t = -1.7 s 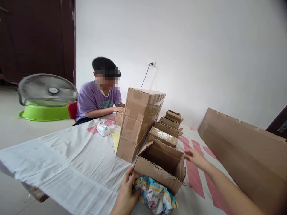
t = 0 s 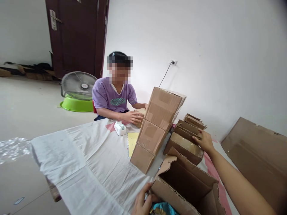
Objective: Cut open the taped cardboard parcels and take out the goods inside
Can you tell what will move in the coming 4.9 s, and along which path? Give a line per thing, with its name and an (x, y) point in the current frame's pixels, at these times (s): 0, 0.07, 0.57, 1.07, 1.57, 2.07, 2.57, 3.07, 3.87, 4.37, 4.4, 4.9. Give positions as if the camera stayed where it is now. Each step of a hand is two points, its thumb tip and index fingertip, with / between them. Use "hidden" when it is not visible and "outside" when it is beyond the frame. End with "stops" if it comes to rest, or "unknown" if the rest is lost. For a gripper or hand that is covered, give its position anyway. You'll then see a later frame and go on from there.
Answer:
open cardboard box with torn edges: (186, 187) (186, 187) (188, 194) (181, 173) stops
right hand: (195, 136)/(198, 130) (198, 137)/(203, 133) outside unknown

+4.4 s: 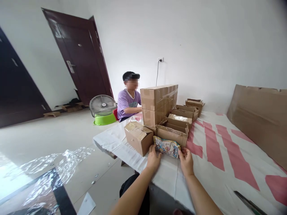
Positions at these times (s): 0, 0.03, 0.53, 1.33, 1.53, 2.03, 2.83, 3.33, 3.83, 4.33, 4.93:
small taped cardboard parcel: (139, 137) (139, 137) (139, 137) (140, 140) (142, 145) (138, 169) (145, 187) (157, 193) (187, 184) (177, 186) (179, 193)
green utility knife: (249, 204) (249, 204) (249, 204) (249, 204) (249, 204) (249, 204) (249, 204) (249, 204) (261, 213) (223, 167) (210, 169)
left hand: (159, 154)/(157, 144) (159, 154)/(157, 144) (160, 159)/(162, 148) (129, 136)/(128, 132) (129, 141)/(127, 137) (126, 157)/(125, 147) (135, 160)/(134, 152) (133, 169)/(136, 156) (170, 162)/(174, 151) stops
right hand: (180, 150)/(182, 149) (180, 150)/(182, 149) (178, 153)/(177, 156) (173, 155)/(173, 159) (172, 155)/(171, 159) (156, 167)/(160, 151) (175, 174)/(177, 168) (170, 194)/(181, 174) outside/(265, 213) (236, 177)/(233, 165) (233, 172)/(211, 164)

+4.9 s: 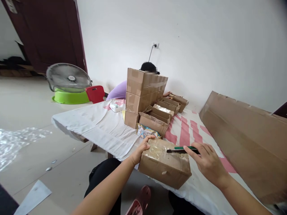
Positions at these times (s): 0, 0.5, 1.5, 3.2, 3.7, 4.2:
green utility knife: (185, 150) (212, 169) hidden (204, 181) (209, 194) (209, 194)
left hand: (149, 147)/(154, 137) (150, 145)/(154, 136) (149, 149)/(153, 144) stops
right hand: (198, 153)/(184, 148) (220, 177)/(216, 167) (176, 151)/(175, 151) (208, 192)/(207, 185) (163, 168)/(159, 160) (178, 159)/(177, 150)

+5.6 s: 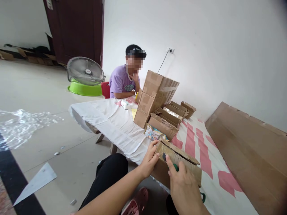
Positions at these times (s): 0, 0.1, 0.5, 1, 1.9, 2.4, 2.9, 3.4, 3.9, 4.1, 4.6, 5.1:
small taped cardboard parcel: (176, 165) (176, 164) (175, 164) (176, 165) (175, 163) (170, 165) (172, 167) (173, 167) stops
green utility knife: (177, 168) (176, 167) (173, 168) (171, 167) (170, 164) (179, 162) (158, 147) (165, 144) (167, 141) (168, 141) stops
right hand: (174, 172)/(167, 157) (173, 172)/(167, 157) (171, 171)/(165, 156) (167, 168)/(164, 153) (171, 163)/(168, 153) (178, 156)/(179, 148) (164, 146)/(162, 143) (169, 145)/(168, 140) (170, 143)/(169, 139) (171, 142)/(170, 139) stops

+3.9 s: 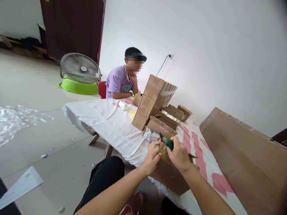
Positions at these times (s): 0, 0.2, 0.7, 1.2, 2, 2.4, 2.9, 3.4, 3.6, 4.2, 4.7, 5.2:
small taped cardboard parcel: (173, 169) (174, 169) (174, 169) (174, 168) (177, 166) (176, 165) (174, 167) (175, 163) (175, 163) (175, 161) (175, 163) (174, 164)
green utility knife: (169, 144) (170, 144) (170, 143) (170, 143) (173, 165) (171, 161) (182, 158) (178, 159) (177, 159) (170, 153) (173, 154) (176, 158)
right hand: (170, 146)/(170, 142) (171, 145)/(170, 142) (172, 144)/(170, 140) (173, 144)/(171, 140) (174, 170)/(171, 158) (171, 166)/(169, 155) (181, 161)/(172, 150) (172, 160)/(171, 149) (171, 159)/(171, 149) (169, 154)/(173, 147) (172, 153)/(171, 150) (172, 152)/(169, 151)

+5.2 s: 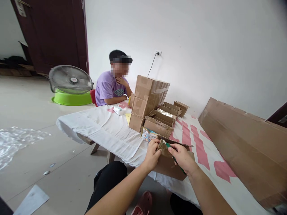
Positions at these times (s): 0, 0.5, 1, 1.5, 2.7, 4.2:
green utility knife: (173, 153) (175, 148) (179, 144) (186, 148) (181, 153) (200, 153)
left hand: (160, 149)/(163, 150) (160, 149)/(161, 151) (159, 150)/(162, 151) (165, 144)/(165, 136) (152, 139)/(148, 145) (137, 156)/(136, 163)
right hand: (169, 148)/(166, 147) (172, 148)/(172, 141) (177, 142)/(176, 136) (183, 149)/(181, 145) (178, 152)/(176, 151) (194, 153)/(192, 147)

